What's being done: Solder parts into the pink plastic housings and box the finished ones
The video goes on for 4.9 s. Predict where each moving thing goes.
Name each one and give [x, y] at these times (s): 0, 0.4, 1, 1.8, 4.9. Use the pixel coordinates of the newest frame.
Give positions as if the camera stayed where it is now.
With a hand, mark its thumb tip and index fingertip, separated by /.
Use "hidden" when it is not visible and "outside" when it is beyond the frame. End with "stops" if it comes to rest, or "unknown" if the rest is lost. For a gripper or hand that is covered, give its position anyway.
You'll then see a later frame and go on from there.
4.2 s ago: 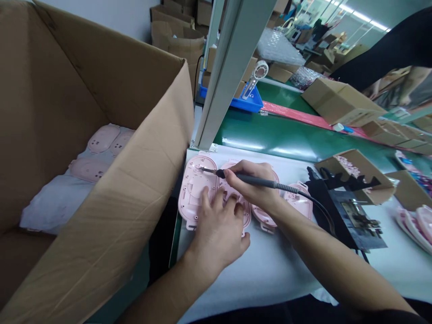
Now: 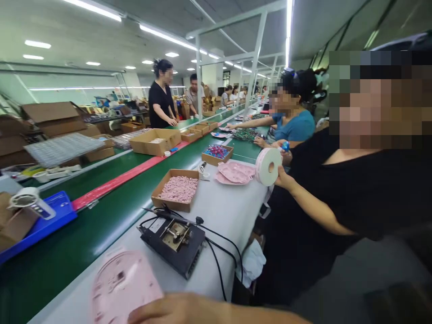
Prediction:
stack of pink plastic housings: hidden [201, 238] [213, 213] [216, 208] [216, 208]
stack of pink plastic housings: hidden [229, 204] [228, 195] stops

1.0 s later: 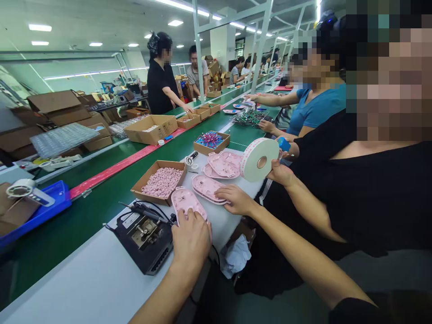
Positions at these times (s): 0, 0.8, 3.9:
left hand: [205, 222]/[196, 215] [162, 286]/[132, 267] [160, 256]/[134, 244]
right hand: [225, 203]/[214, 199] [168, 254]/[170, 231] [159, 254]/[163, 226]

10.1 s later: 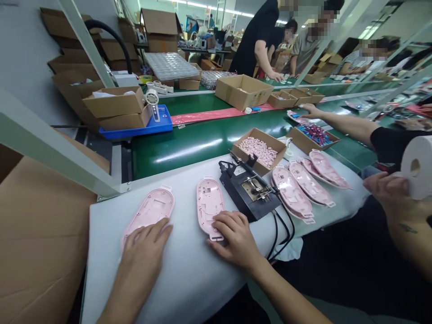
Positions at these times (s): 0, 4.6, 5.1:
pink plastic housing: [211, 207] [218, 203] [218, 203]
pink plastic housing: [149, 218] [192, 214] [192, 214]
right hand: [212, 237]/[214, 226] [167, 285]/[164, 285] outside/[108, 322]

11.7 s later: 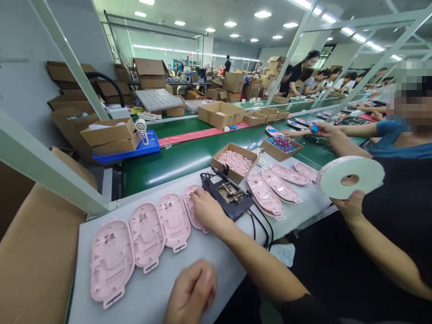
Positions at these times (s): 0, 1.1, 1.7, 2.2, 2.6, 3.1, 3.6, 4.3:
pink plastic housing: [195, 205] [200, 203] [199, 202] [204, 205] [207, 198] [204, 206] [201, 212] [196, 198]
right hand: [199, 202]/[192, 198] [199, 227]/[199, 225] [195, 228]/[196, 223] [203, 223]/[202, 211] [208, 200]/[210, 184] [208, 205]/[207, 189] [203, 202]/[202, 185] [199, 202]/[198, 184]

